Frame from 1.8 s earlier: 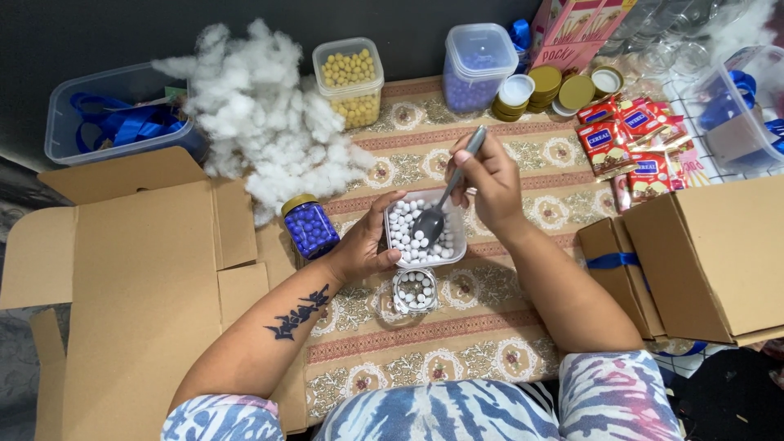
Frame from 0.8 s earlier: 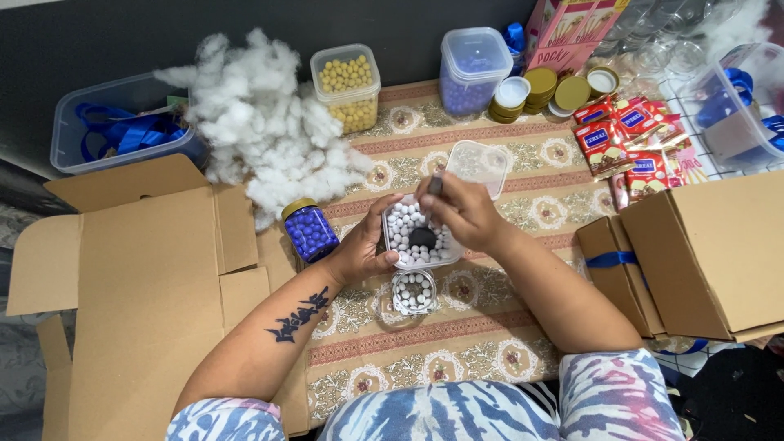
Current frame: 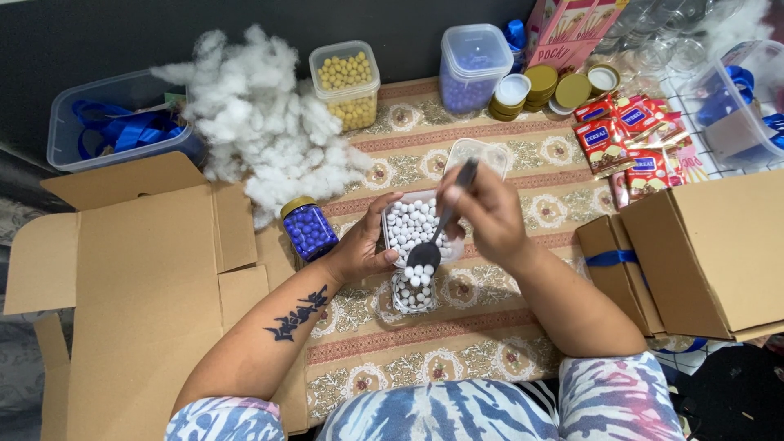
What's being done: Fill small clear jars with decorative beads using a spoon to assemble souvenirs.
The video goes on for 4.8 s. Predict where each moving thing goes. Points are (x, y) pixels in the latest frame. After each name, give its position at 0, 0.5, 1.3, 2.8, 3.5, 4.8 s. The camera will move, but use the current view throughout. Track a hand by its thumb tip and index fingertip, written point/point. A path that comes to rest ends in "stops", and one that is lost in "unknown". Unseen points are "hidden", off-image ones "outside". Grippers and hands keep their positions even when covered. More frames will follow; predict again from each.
metal spoon: (442, 223) (426, 223) (440, 224) (445, 223) (436, 206) (440, 200)
right hand: (448, 191)/(437, 191) (424, 206)/(418, 200) (452, 190)/(441, 190) (462, 185)/(451, 184) (445, 173)/(437, 172) (447, 166)/(441, 168)

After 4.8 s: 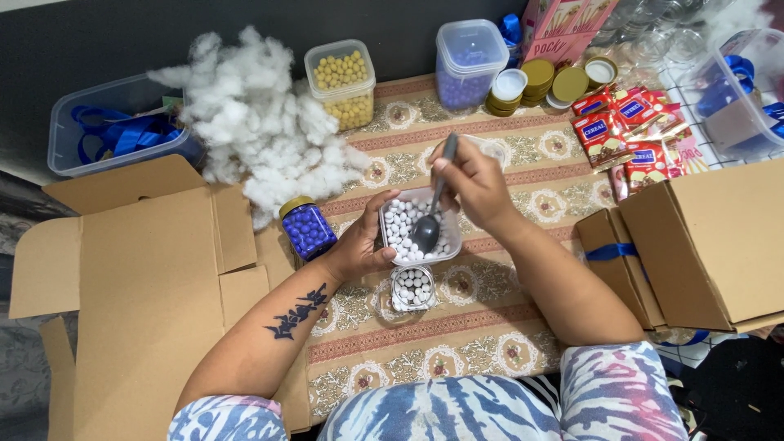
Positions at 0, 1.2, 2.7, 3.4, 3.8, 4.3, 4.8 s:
metal spoon: (437, 196) (429, 209) (440, 193) (446, 227) (424, 215) (448, 191) (444, 214)
right hand: (444, 162)/(437, 164) (428, 179)/(423, 186) (453, 151)/(444, 151) (472, 216)/(457, 214) (421, 190)/(416, 196) (467, 146)/(460, 144) (454, 206)/(443, 201)

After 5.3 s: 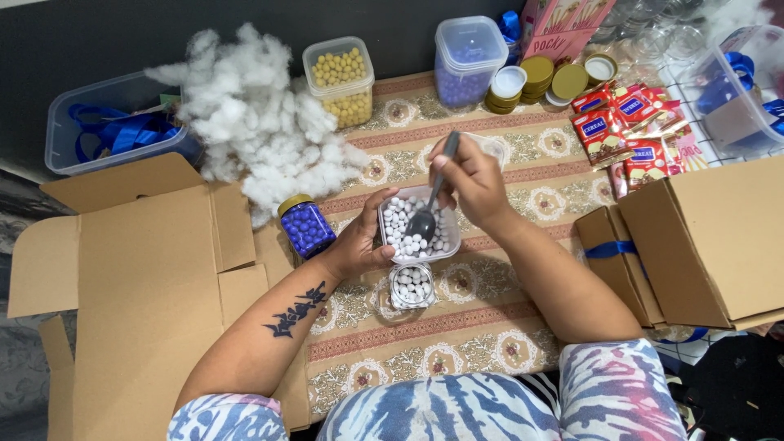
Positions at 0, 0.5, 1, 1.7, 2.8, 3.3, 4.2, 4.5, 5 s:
metal spoon: (434, 194) (447, 197) (437, 204) (448, 187) (442, 191) (439, 233) (441, 191) (444, 200) (435, 207)
right hand: (444, 158)/(437, 159) (468, 154)/(457, 152) (438, 196)/(431, 197) (467, 141)/(460, 137) (456, 145)/(450, 142) (450, 216)/(439, 218) (457, 145)/(449, 144) (462, 155)/(452, 151) (439, 197)/(432, 198)

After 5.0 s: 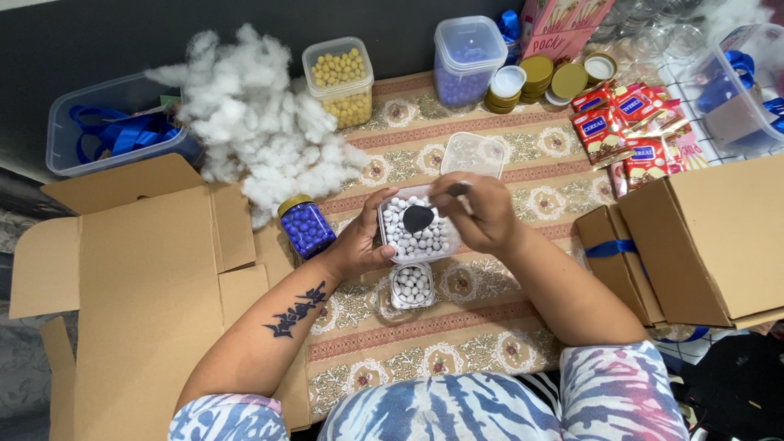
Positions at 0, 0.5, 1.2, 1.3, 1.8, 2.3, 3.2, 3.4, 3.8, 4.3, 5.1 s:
metal spoon: (434, 206) (436, 193) (445, 218) (437, 207) (431, 196) (439, 211) (432, 198) (441, 190) (439, 228) (418, 219) (439, 221)
right hand: (437, 196)/(430, 197) (449, 150)/(442, 149) (461, 201)/(449, 196) (445, 196)/(434, 195) (443, 157)/(436, 157) (454, 169)/(443, 169) (441, 161)/(434, 161) (457, 145)/(451, 142) (446, 206)/(438, 203) (412, 196)/(410, 198) (450, 191)/(439, 190)

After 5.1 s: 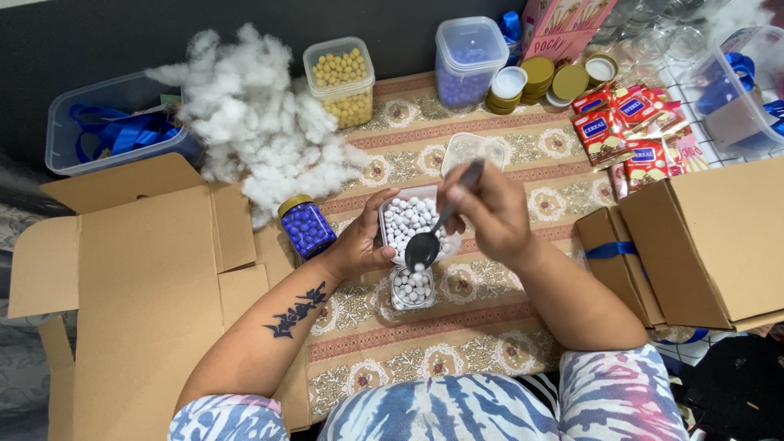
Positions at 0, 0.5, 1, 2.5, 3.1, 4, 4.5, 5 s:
metal spoon: (441, 220) (418, 223) (442, 188) (447, 194) (423, 217) (445, 201) (437, 203) (439, 194)
right hand: (452, 191)/(441, 190) (414, 207)/(409, 204) (459, 144)/(453, 141) (467, 150)/(459, 146) (422, 211)/(419, 209) (461, 160)/(451, 156) (442, 191)/(433, 191) (451, 154)/(443, 153)

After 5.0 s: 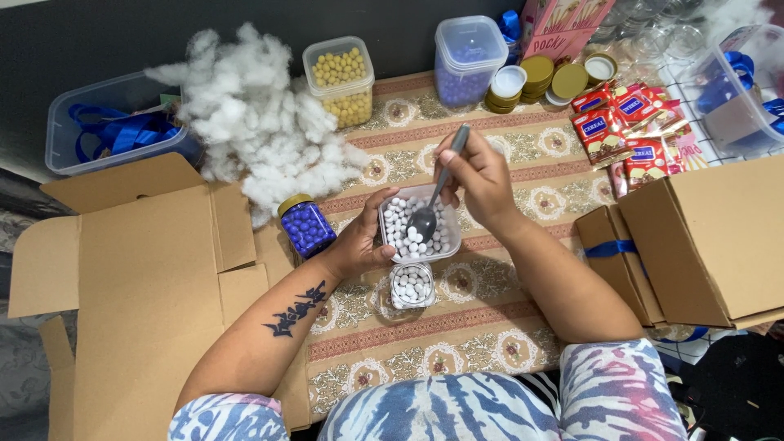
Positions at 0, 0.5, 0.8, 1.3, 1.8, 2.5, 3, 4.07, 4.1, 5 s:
metal spoon: (437, 192) (443, 212) (448, 207) (431, 201) (446, 196) (415, 221) (447, 187) (431, 200) (433, 196) (426, 210)
right hand: (449, 153)/(441, 152) (457, 171)/(446, 171) (467, 188)/(456, 185) (440, 167)/(433, 168) (465, 153)/(453, 154) (407, 206)/(411, 209) (463, 144)/(456, 141) (435, 166)/(429, 170) (439, 161)/(432, 162) (426, 204)/(425, 206)

